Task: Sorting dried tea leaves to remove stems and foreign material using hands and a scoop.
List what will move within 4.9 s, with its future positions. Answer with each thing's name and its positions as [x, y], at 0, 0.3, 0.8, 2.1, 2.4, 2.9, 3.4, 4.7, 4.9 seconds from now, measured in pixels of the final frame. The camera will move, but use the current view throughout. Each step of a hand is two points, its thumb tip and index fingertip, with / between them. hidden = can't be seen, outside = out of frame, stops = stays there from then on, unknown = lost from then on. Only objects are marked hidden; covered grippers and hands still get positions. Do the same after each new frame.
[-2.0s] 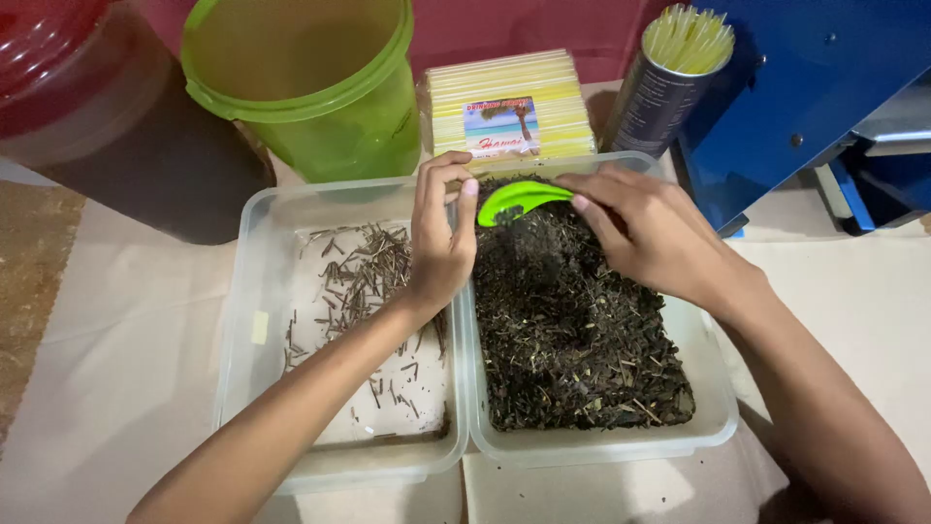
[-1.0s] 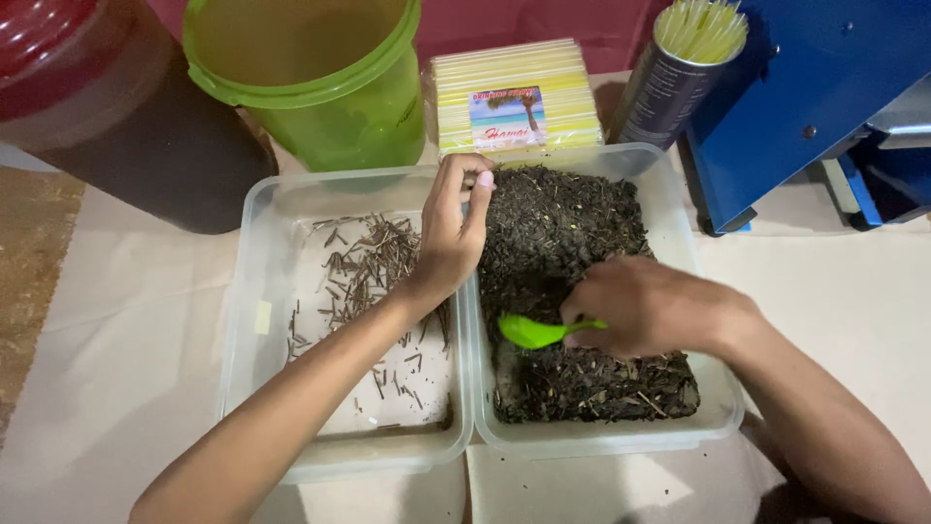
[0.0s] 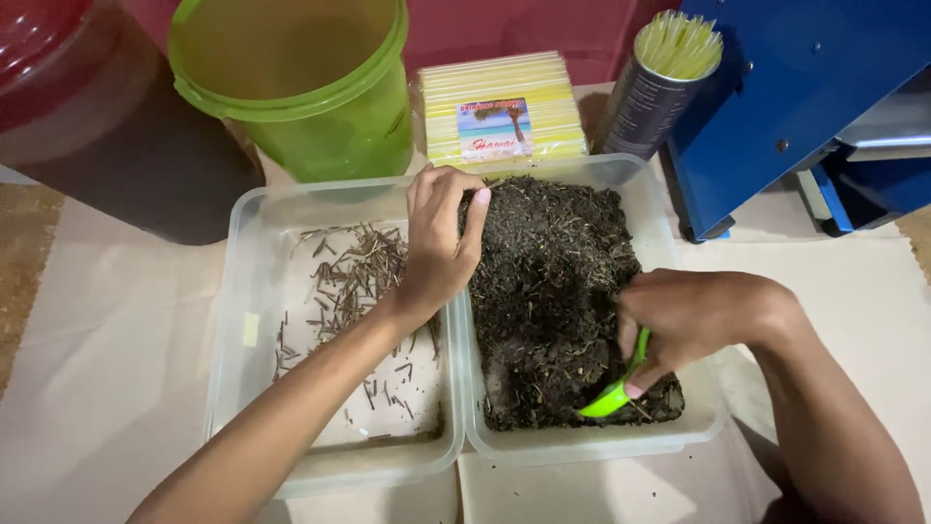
green plastic scoop: [620, 387] [582, 348] [547, 271] [617, 192] [610, 196] [614, 202] [602, 199] [563, 201] [577, 213]
left hand: [485, 195]/[487, 197] [486, 195]/[485, 195] [484, 195]/[485, 202] [476, 194]/[481, 200] [477, 191]/[483, 198] [486, 203]/[493, 207] [499, 208]/[503, 215] [499, 204]/[503, 209] [499, 204]/[507, 201]
right hand: [633, 400]/[635, 380] [598, 356]/[595, 322] [562, 285]/[569, 265] [632, 191]/[635, 201] [619, 220]/[632, 210] [618, 206]/[633, 216] [602, 203]/[591, 197] [588, 198]/[562, 184] [595, 223]/[566, 201]

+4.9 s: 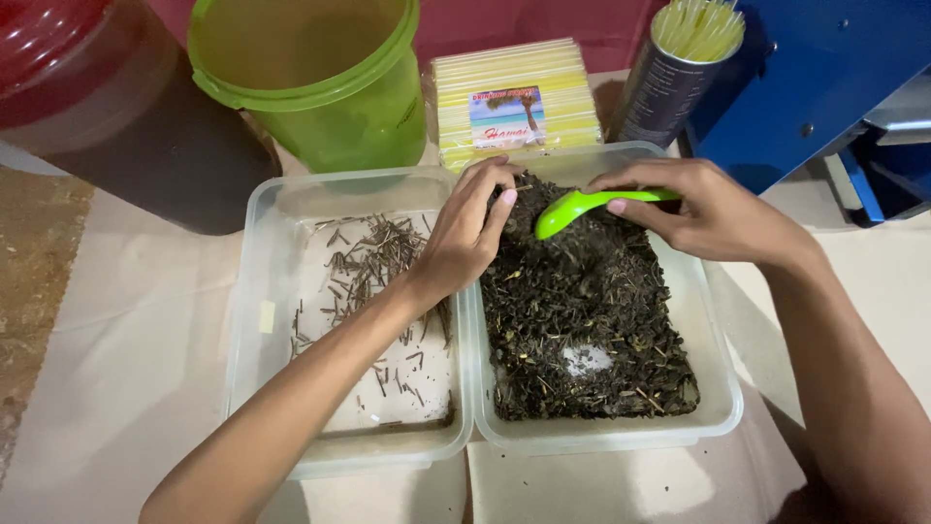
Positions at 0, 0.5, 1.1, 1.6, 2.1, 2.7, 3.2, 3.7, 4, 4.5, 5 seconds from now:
green plastic scoop: [591, 202] [638, 297] [591, 237] [673, 170] [612, 181] [594, 173] stops
right hand: [610, 213]/[581, 191] [655, 312]/[609, 301] [608, 244]/[583, 217] [687, 141]/[712, 159] [601, 190]/[609, 195] [603, 201]/[591, 188] [562, 224]/[543, 215] [569, 222]/[572, 214] [574, 220]/[580, 208] [577, 215]/[571, 205] [571, 227]/[568, 215]

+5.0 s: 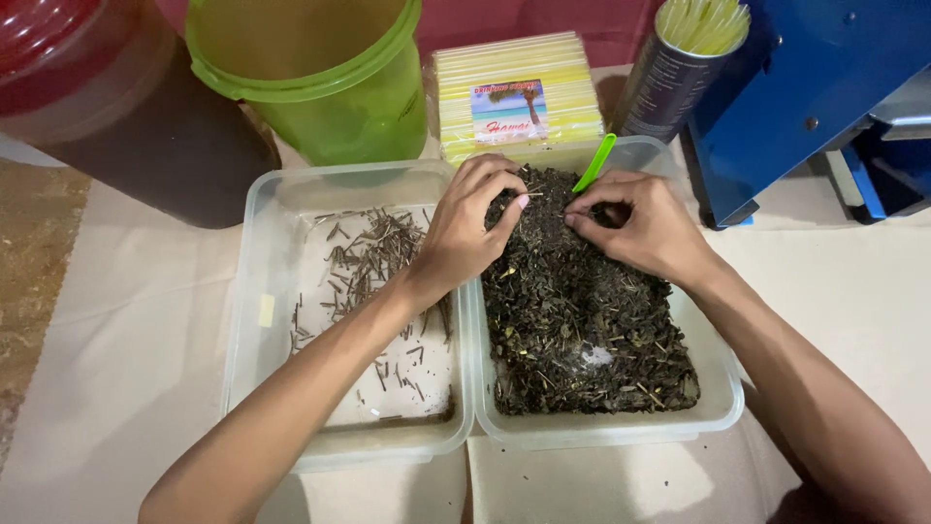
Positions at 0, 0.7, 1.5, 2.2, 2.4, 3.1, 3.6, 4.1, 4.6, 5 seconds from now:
thin tan tea stem: [532, 194] [543, 205] [553, 218] stops
left hand: [523, 200]/[524, 198] [534, 209]/[532, 206] [536, 220]/[546, 218] [539, 217]/[543, 218] [540, 221]/[542, 222] [543, 223]/[549, 223] stops
right hand: [572, 222]/[569, 210] [572, 212]/[572, 201] [566, 223]/[565, 219] [567, 230]/[563, 227] [569, 231]/[566, 230] [563, 231]/[563, 228] stops

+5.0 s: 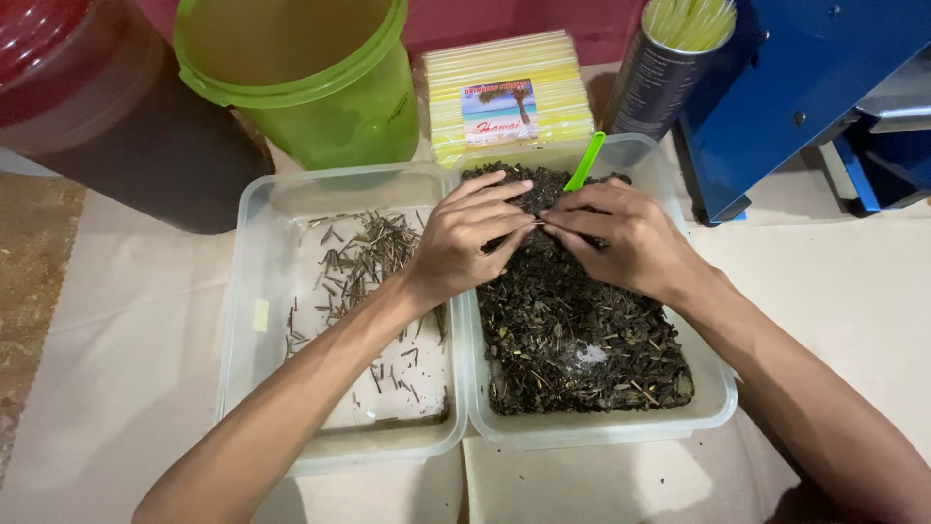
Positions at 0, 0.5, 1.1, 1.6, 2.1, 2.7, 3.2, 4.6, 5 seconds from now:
left hand: [532, 226]/[540, 226] [519, 209]/[525, 205] [520, 214]/[522, 212] [525, 221]/[527, 221] [526, 227]/[534, 225] [369, 263]/[364, 252] [418, 217]/[415, 177] [493, 203]/[497, 198] [480, 181]/[484, 176]
right hand: [558, 232]/[545, 226] [566, 218]/[561, 208] [571, 204]/[562, 191] [543, 227]/[531, 214] [554, 228]/[550, 224] [446, 244]/[441, 232] [489, 239]/[481, 219] [524, 211]/[535, 195] [530, 225]/[523, 207]

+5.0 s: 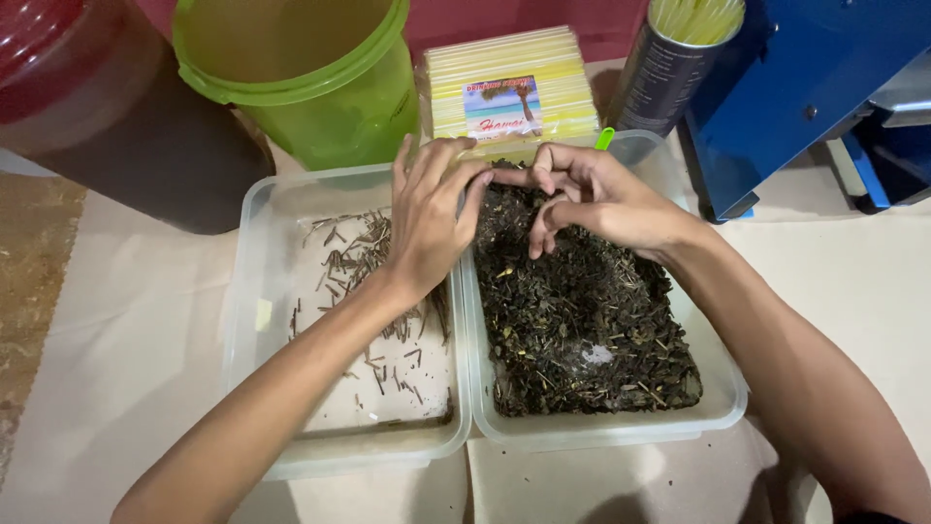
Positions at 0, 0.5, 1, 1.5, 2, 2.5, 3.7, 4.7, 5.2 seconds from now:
short brown tea stem: hidden [497, 214] [507, 193] [514, 197] [513, 194] hidden hidden hidden hidden
left hand: [486, 178]/[489, 172] [487, 190]/[495, 185] [501, 200]/[501, 193] [509, 204]/[509, 201] [505, 200]/[507, 194] [408, 252]/[403, 254] [497, 216]/[497, 211] [463, 241]/[448, 239] [447, 230]/[443, 220]
right hand: [538, 221]/[531, 203] [505, 224]/[504, 216] [522, 196]/[517, 189] [526, 206]/[521, 192] [525, 199]/[516, 192] [488, 234]/[477, 226] [517, 212]/[506, 205] [512, 221]/[509, 211] [534, 247]/[520, 223]

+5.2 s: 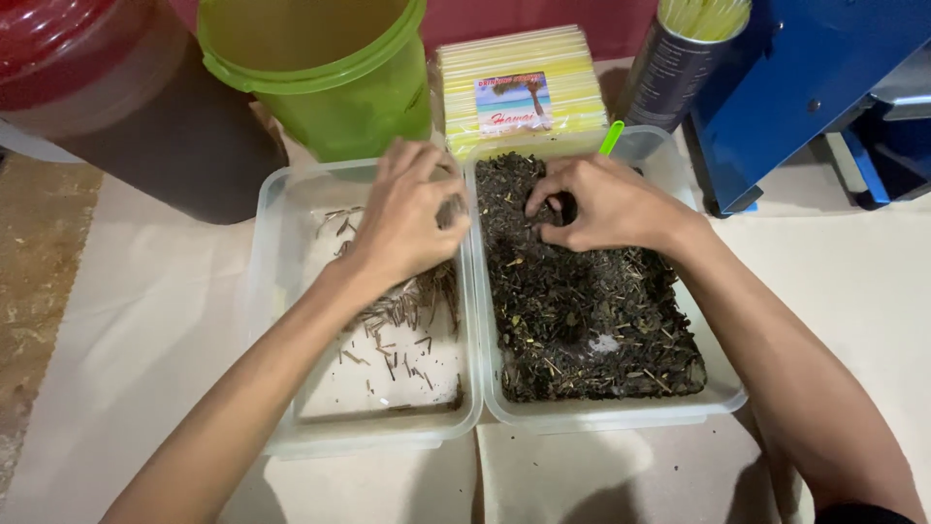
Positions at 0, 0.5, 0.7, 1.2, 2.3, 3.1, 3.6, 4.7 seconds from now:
left hand: [462, 217]/[458, 208] [512, 201]/[511, 211] [506, 203]/[507, 206] [496, 211]/[502, 207] [497, 202]/[510, 191] [508, 204]/[514, 202] [511, 209]/[516, 200] [524, 214]/[521, 211]
right hand: [547, 233]/[533, 211] [533, 208]/[525, 200] [533, 177]/[523, 170] [556, 174]/[551, 166] [574, 186]/[557, 174] [562, 192]/[563, 182] [551, 201]/[538, 193] [541, 212]/[537, 210]

